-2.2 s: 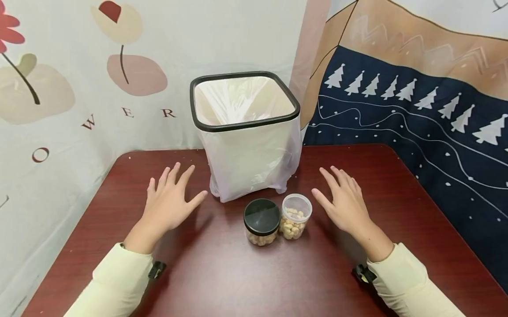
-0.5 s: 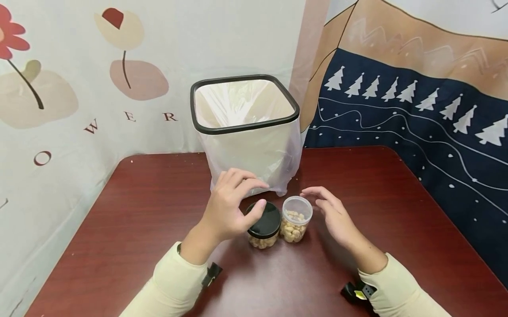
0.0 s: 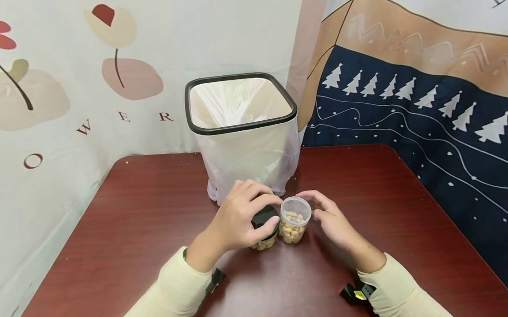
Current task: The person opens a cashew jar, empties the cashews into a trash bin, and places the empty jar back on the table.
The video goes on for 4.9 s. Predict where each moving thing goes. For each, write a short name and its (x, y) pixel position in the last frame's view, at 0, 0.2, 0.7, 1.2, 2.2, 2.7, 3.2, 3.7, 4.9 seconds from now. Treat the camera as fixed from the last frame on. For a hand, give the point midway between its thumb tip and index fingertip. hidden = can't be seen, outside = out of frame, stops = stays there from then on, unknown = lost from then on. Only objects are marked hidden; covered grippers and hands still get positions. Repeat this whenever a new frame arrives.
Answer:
clear plastic jar of cashews: (293, 227) (293, 227) (293, 227) (294, 227) (300, 225) (299, 236) (298, 251) (298, 260) (296, 262)
clear plastic jar lid: (295, 210) (295, 210) (295, 209) (296, 210) (300, 204) (297, 213) (289, 231) (285, 243) (282, 251)
left hand: (272, 212) (276, 215) (279, 218) (283, 222) (282, 216) (285, 227) (292, 248) (288, 254) (291, 255)
right hand: (299, 207) (298, 208) (292, 213) (285, 218) (286, 216) (286, 228) (280, 242) (279, 255) (280, 272)

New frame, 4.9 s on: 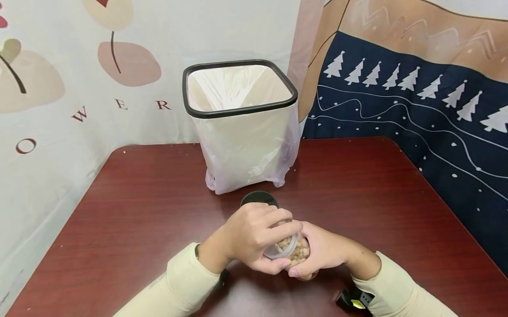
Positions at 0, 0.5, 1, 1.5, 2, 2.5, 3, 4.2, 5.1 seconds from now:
clear plastic jar of cashews: (294, 251) (292, 247) (291, 245) stops
clear plastic jar lid: (280, 240) (279, 237) (277, 234) (277, 233) (277, 233) (276, 233) (274, 232) (274, 229) (277, 228)
left hand: (289, 243) (286, 238) (284, 234) (283, 233) (283, 232) (282, 232) (280, 232) (281, 228) (288, 231)
right hand: (278, 261) (274, 256) (272, 253) (272, 253) (270, 252) (270, 251) (267, 249) (264, 240) (271, 253)

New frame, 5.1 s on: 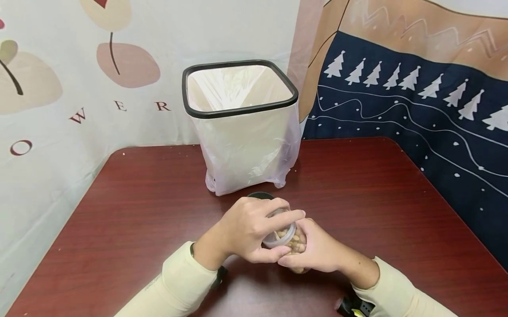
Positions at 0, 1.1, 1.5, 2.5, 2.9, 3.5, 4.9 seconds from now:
right hand: (273, 254) (273, 255) (272, 254) (269, 246) (268, 240) (269, 235) (269, 249)

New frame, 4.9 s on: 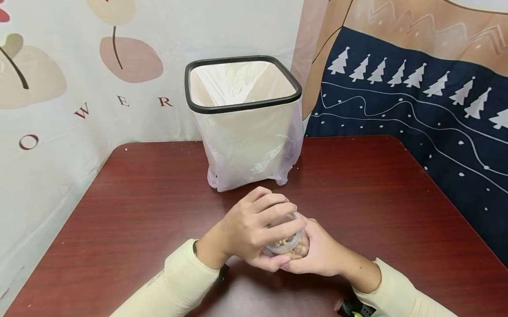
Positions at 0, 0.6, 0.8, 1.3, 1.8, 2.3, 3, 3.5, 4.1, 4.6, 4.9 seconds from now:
clear plastic jar of cashews: (294, 245) (293, 247) (293, 246) (293, 244) (293, 238) (294, 235) (292, 235) (291, 234) (291, 234) (293, 231) (293, 230)
clear plastic jar lid: (283, 234) (282, 236) (282, 235) (281, 232) (281, 226) (281, 223) (278, 222) (277, 221) (279, 222) (280, 218) (281, 218)
left hand: (291, 240) (291, 240) (289, 239) (289, 234) (288, 228) (287, 221) (288, 224) (286, 224) (287, 223) (286, 216) (290, 216)
right hand: (271, 245) (270, 248) (270, 248) (269, 243) (269, 236) (270, 232) (268, 233) (267, 234) (268, 233) (269, 231) (270, 229)

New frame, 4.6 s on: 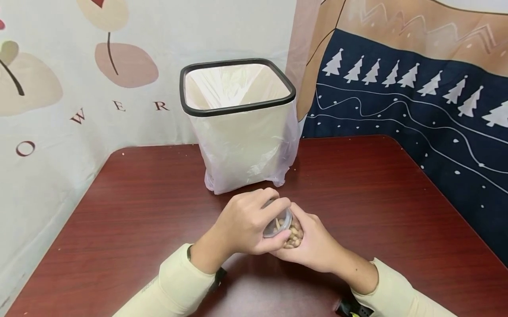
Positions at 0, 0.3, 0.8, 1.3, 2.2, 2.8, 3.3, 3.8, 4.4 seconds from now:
clear plastic jar of cashews: (290, 232) (290, 231) (290, 239) (290, 239) (290, 243) (291, 239) (291, 234) stops
clear plastic jar lid: (275, 219) (277, 219) (280, 228) (279, 228) (278, 233) (278, 228) (279, 221) (278, 218) (280, 216)
left hand: (282, 217) (286, 217) (288, 235) (286, 230) (288, 233) (286, 226) (284, 219) (283, 215) (284, 214)
right hand: (265, 232) (267, 231) (268, 246) (269, 244) (268, 248) (267, 241) (267, 233) (268, 232) (271, 232)

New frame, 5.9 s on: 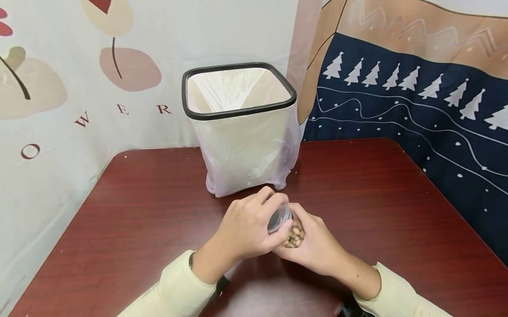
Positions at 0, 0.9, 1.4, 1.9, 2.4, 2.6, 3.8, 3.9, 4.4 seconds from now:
clear plastic jar of cashews: (291, 231) (290, 230) (290, 228) (289, 227) (289, 221) (289, 219) (291, 214) stops
clear plastic jar lid: (278, 216) (277, 213) (275, 211) (274, 210) (270, 206) (265, 202) (220, 195) (218, 195) (215, 201)
left hand: (280, 212) (278, 211) (277, 208) (277, 206) (271, 199) (265, 192) (219, 194) (218, 194) (213, 200)
right hand: (268, 230) (269, 228) (269, 226) (269, 225) (270, 220) (270, 220) (276, 214) stops

